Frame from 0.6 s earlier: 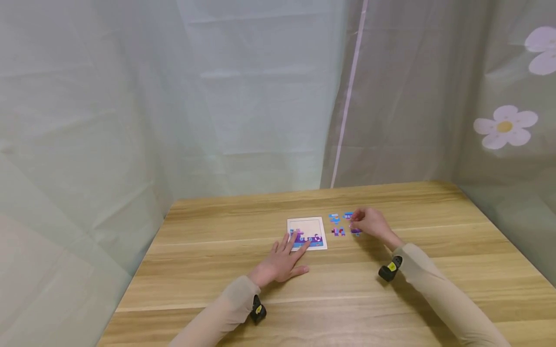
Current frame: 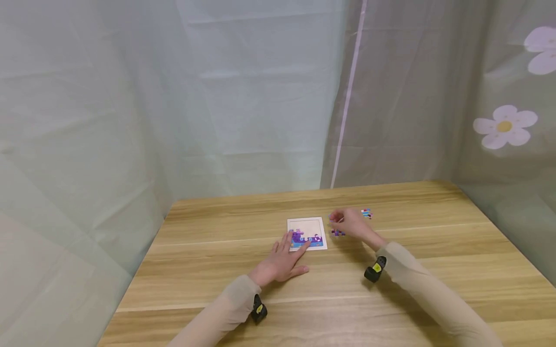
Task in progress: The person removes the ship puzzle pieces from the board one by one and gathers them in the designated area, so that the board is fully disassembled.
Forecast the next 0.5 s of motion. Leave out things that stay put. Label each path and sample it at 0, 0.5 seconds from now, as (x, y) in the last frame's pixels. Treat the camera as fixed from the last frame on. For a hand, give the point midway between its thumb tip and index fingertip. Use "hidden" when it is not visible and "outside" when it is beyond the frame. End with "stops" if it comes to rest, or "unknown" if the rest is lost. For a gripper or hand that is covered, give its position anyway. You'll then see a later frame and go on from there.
right hand: (322, 223) (305, 230)

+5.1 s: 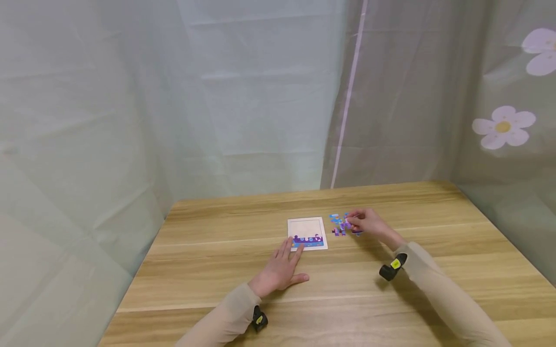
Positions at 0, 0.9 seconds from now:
purple ship bow puzzle piece: (346, 225) (365, 224)
right hand: (338, 220) (361, 221)

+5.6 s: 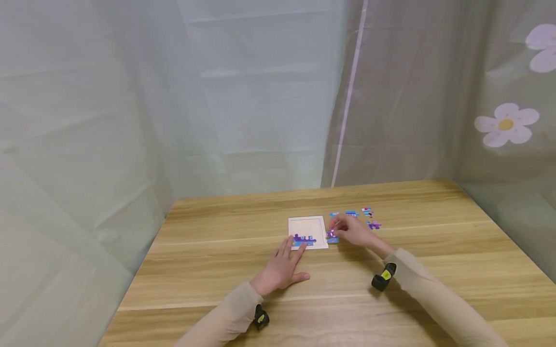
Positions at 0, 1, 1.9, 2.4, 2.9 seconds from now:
lifebuoy corner puzzle piece: (332, 237) (344, 244) (344, 245) (344, 245) hidden
right hand: (323, 232) (337, 239) (330, 236) (318, 237) (307, 241)

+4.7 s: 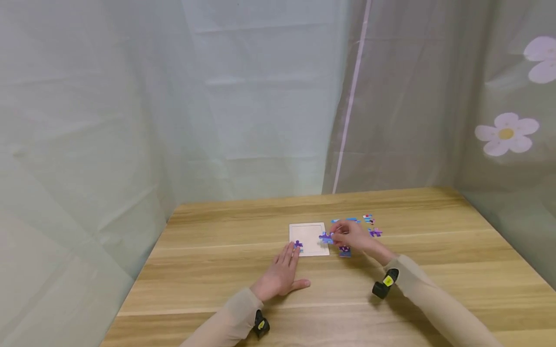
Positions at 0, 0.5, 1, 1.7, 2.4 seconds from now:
ship windows and water puzzle piece: (328, 237) (338, 241) (350, 240) (361, 245) (363, 249)
right hand: (322, 237) (332, 239) (345, 237) (356, 242) (361, 243)

